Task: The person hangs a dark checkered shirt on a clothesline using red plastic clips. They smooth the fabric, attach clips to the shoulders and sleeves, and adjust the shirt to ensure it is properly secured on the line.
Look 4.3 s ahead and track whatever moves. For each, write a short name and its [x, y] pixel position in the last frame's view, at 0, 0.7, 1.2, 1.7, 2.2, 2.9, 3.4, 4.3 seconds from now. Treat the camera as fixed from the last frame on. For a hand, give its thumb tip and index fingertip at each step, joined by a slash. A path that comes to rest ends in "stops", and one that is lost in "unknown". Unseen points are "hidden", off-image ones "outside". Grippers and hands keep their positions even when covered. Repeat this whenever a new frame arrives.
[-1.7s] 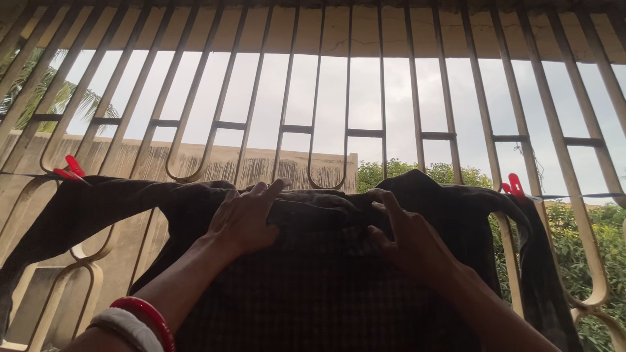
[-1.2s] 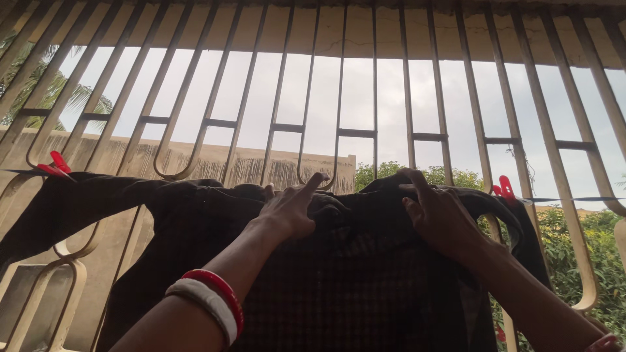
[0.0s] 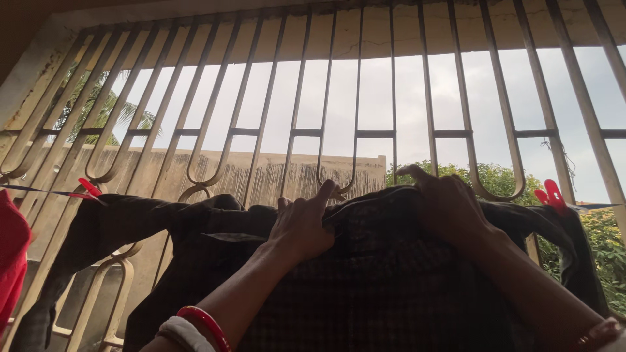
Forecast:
dark checkered shirt: [342, 293] [337, 296] [327, 321] stops
left hand: [326, 232]/[332, 181] [249, 209]/[266, 171] [236, 247]/[234, 193] [193, 274]/[187, 223] [174, 292]/[183, 232] [168, 302]/[175, 241] [187, 304]/[174, 256] outside/[116, 338]
right hand: [408, 197]/[403, 176] [418, 225]/[415, 189] [398, 270]/[405, 214] [401, 315]/[391, 268] [417, 336]/[392, 280] [373, 326]/[368, 275] [292, 329]/[320, 280] outside

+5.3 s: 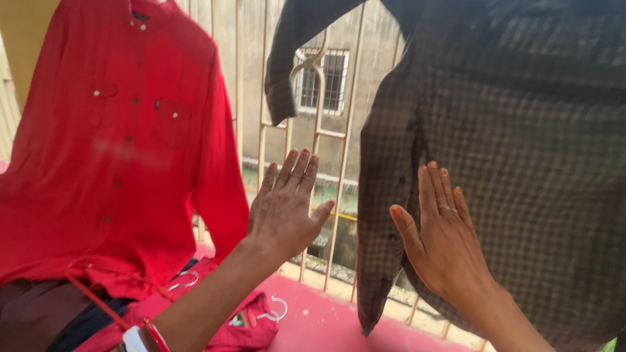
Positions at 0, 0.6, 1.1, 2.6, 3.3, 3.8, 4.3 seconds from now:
red hanger with metal hook: [112, 296] [112, 296] [112, 296] [115, 295] [266, 294] [439, 293] [534, 248]
left hand: [330, 202]/[312, 152] [218, 230]/[203, 186] [172, 268]/[167, 237] [153, 267]/[152, 265] [299, 253]/[295, 246] [436, 260]/[424, 253] [500, 214]/[491, 213]
right hand: [395, 210]/[429, 170] [268, 252]/[298, 210] [162, 300]/[197, 261] [204, 309]/[212, 311] [351, 285]/[354, 290] [494, 300]/[500, 299] [599, 263]/[603, 266]

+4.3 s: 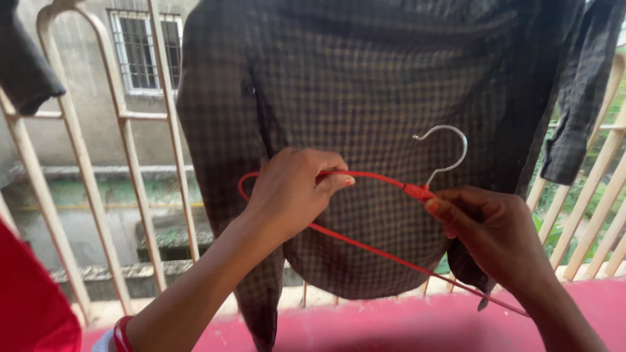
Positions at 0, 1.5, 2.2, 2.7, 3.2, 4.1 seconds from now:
dark checkered shirt: [391, 122] [369, 45] [362, 39] [352, 38] [355, 46] [370, 41]
red hanger with metal hook: [399, 217] [406, 9] outside outside outside outside
left hand: [350, 183]/[339, 183] outside outside outside outside outside
right hand: [431, 207]/[430, 207] outside outside outside outside outside

